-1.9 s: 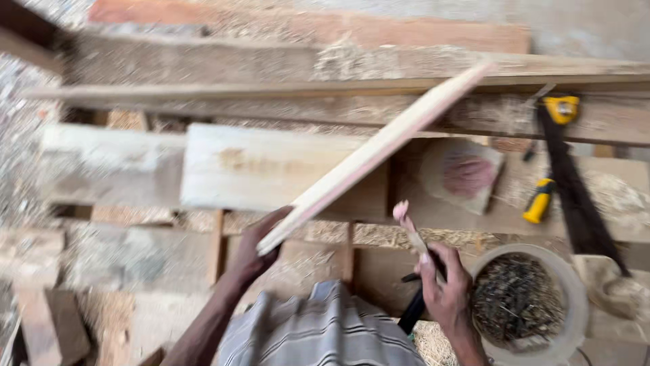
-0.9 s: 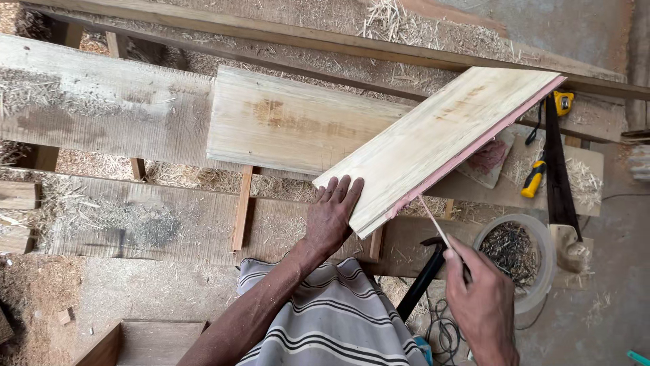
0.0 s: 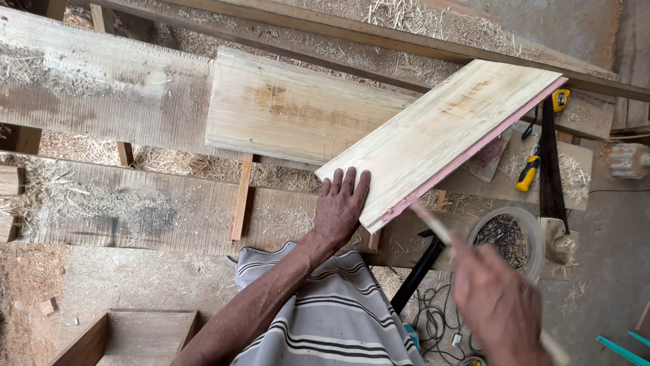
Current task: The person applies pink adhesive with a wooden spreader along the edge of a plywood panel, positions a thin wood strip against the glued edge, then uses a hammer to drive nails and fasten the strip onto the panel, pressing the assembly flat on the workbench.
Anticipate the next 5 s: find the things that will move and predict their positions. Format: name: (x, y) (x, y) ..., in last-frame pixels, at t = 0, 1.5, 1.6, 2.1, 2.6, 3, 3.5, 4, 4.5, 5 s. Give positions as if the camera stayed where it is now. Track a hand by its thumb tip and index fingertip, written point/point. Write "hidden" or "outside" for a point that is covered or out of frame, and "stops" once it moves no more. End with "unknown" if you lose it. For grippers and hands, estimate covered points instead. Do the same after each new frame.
pale wooden panel with pink glued edge: (442, 136) (449, 119) (449, 121) (444, 129) (447, 128) (444, 135) (445, 121) (440, 115) (431, 94) (432, 99)
thin wooden spreader stick: (452, 242) (398, 277) (378, 273) (381, 270) (399, 250) (417, 251) (454, 248) (430, 180) (431, 171) (389, 194)
left hand: (358, 200)/(364, 172) (355, 193)/(361, 163) (350, 193)/(359, 162) (339, 194)/(357, 164) (352, 197)/(361, 164) (354, 198)/(363, 169) (348, 189)/(374, 152) (361, 194)/(378, 155) (345, 168)/(357, 136) (331, 169)/(353, 141)
right hand: (455, 268)/(450, 238) (399, 293)/(395, 270) (374, 281)/(367, 261) (383, 284)/(381, 262) (403, 274)/(405, 246) (428, 279)/(425, 249) (459, 271)/(457, 249) (425, 205)/(434, 184) (434, 198)/(434, 176) (393, 216)/(394, 192)

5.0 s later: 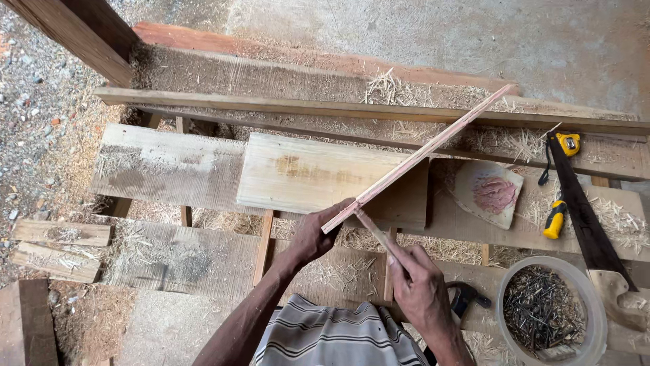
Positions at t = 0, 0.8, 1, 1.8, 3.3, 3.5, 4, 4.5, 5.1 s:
pale wooden panel with pink glued edge: (416, 159) (420, 158) (420, 157) (421, 159) (405, 163) (407, 164) (401, 169) (411, 167) (407, 181)
thin wooden spreader stick: (385, 242) (394, 239) (378, 256) (397, 233) (418, 217) (413, 187) (427, 219) (405, 229) (524, 196)
left hand: (336, 224)/(353, 198) (336, 233)/(353, 201) (335, 232)/(355, 201) (334, 235)/(353, 202) (334, 226)/(342, 205) (337, 222)/(346, 202) (335, 226)/(344, 206) (336, 228)/(347, 205) (330, 236)/(342, 210)
right hand: (391, 262)/(389, 240) (408, 256)/(402, 236) (386, 275)/(382, 250) (396, 255)/(390, 232) (425, 235)/(421, 217) (424, 204)/(412, 203) (433, 226)/(430, 216) (412, 244)/(408, 231) (518, 216)/(525, 201)

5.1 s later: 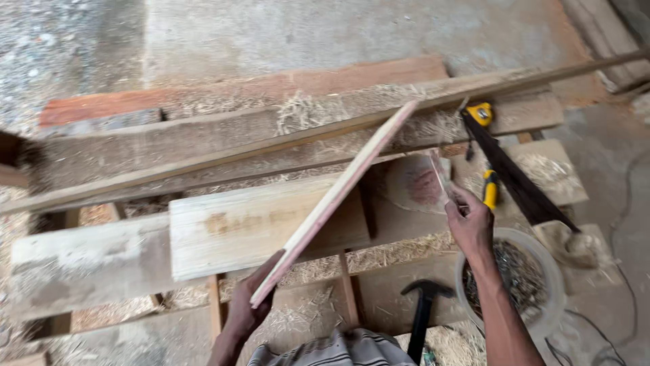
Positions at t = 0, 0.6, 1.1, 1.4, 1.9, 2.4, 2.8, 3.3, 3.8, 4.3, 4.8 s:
pale wooden panel with pink glued edge: (335, 201) (319, 209) (326, 204) (328, 201) (331, 200) (334, 200) (332, 198) (335, 197) (337, 197) (343, 200) (300, 229)
thin wooden spreader stick: (445, 183) (436, 211) (417, 198) (396, 184) (382, 213) (388, 200) (376, 224) (395, 198) (377, 233) (402, 206) (379, 199)
left hand: (275, 283)/(279, 252) (268, 284)/(267, 260) (271, 283)/(271, 258) (272, 281)/(275, 254) (274, 280)/(278, 252) (271, 286)/(279, 253) (274, 283)/(280, 251) (270, 287)/(279, 251) (270, 287)/(280, 252) (270, 292)/(285, 254) (221, 316)/(233, 282)
right hand: (445, 204)/(447, 188) (441, 216)/(438, 212) (427, 211)/(421, 202) (403, 204)/(398, 188) (397, 224)/(390, 208) (399, 213)/(394, 197) (391, 237)/(386, 222) (407, 205)/(397, 192) (393, 242)/(382, 224) (407, 208)/(399, 202) (388, 220)/(382, 201)

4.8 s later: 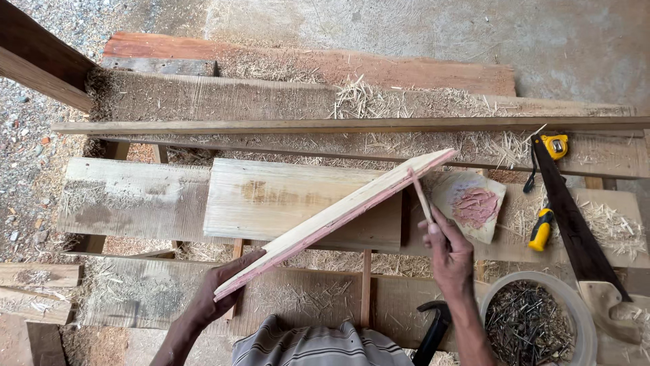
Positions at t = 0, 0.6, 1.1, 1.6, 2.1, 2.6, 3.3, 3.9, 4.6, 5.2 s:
pale wooden panel with pink glued edge: (335, 218) (330, 217) (330, 219) (323, 218) (325, 220) (321, 219) (315, 220) (318, 219) (323, 212) (328, 212)
thin wooden spreader stick: (427, 209) (408, 229) (420, 226) (417, 222) (446, 209) (436, 192) (457, 192) (463, 193) (432, 201) (512, 200)
left hand: (242, 280)/(259, 252) (246, 272)/(260, 248) (246, 275)/(258, 250) (245, 273)/(255, 250) (246, 274)/(255, 250) (244, 273)/(253, 250) (237, 271)/(246, 251) (240, 270)/(249, 250) (247, 263)/(254, 243) (263, 234)/(270, 217)
right hand: (431, 233)/(430, 212) (421, 247)/(417, 230) (434, 234)/(428, 220) (425, 237)/(423, 219) (455, 220)/(449, 204) (439, 213)/(440, 193) (458, 214)/(460, 196) (462, 210)/(462, 189) (428, 223)/(433, 203) (504, 217)/(514, 194)

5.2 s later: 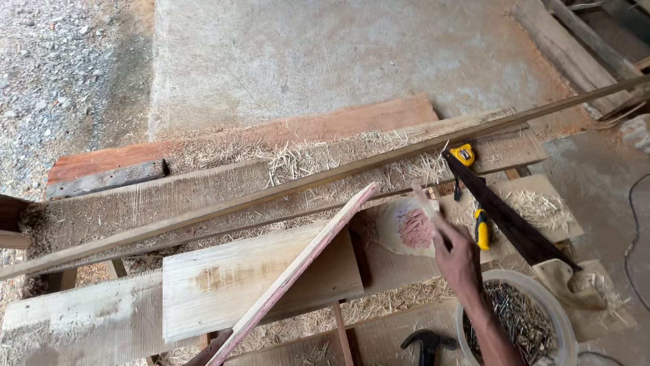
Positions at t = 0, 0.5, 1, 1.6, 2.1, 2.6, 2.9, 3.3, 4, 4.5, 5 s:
pale wooden panel with pink glued edge: (288, 277) (278, 286) (285, 286) (281, 273) (261, 252) outside outside (292, 356) (287, 345) (288, 350) (273, 365)
thin wooden spreader stick: (435, 218) (406, 229) (404, 222) (433, 261) (426, 259) (421, 281) stops
left hand: (227, 321)/(232, 300) (218, 353)/(223, 328) (218, 362)/(223, 334) (214, 360)/(214, 339) (180, 330)/(185, 328) outside outside (195, 356)/(182, 357) (198, 340)/(171, 330) (189, 337)/(177, 337) (181, 342)/(171, 343)
right hand: (435, 234)/(435, 211) (410, 241)/(406, 223) (408, 238)/(405, 222) (425, 279)/(433, 256) (417, 269)/(426, 252) (382, 318)/(387, 322) (378, 323)/(387, 325) (374, 320)/(384, 317) (374, 318)/(387, 311) (372, 308)/(377, 303) (361, 310)/(366, 309)

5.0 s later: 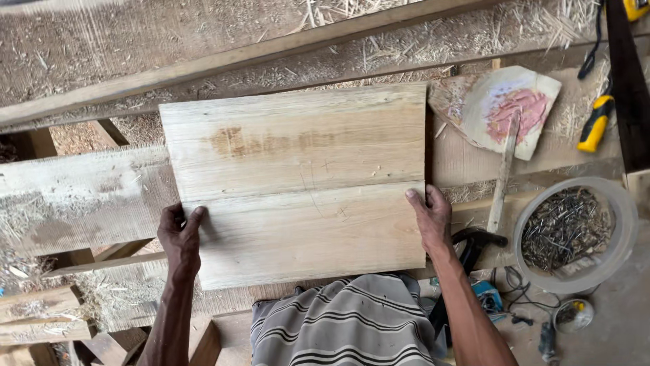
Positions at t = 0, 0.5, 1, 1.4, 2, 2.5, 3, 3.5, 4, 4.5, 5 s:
small metal nail: hidden hidden hidden hidden hidden hidden hidden hidden hidden (486, 256) (410, 236)
left hand: (202, 208)/(190, 207) (193, 205)/(177, 200) (326, 254)/(330, 211) (187, 208)/(171, 190) (248, 214)/(229, 203) (377, 231)/(368, 193) (379, 208)/(358, 182) (381, 210)/(352, 185) (382, 212)/(353, 187) (374, 212)/(361, 186) (399, 239)/(405, 228)
right hand: (408, 192)/(411, 189) (399, 189)/(401, 190) (392, 181)/(400, 189) (400, 187)/(405, 210) (402, 185)/(405, 204) (395, 182)/(399, 197) (523, 232)/(519, 227) (508, 244)/(509, 241) (509, 241)/(507, 239) (504, 252)/(499, 248) (417, 232)/(413, 237)

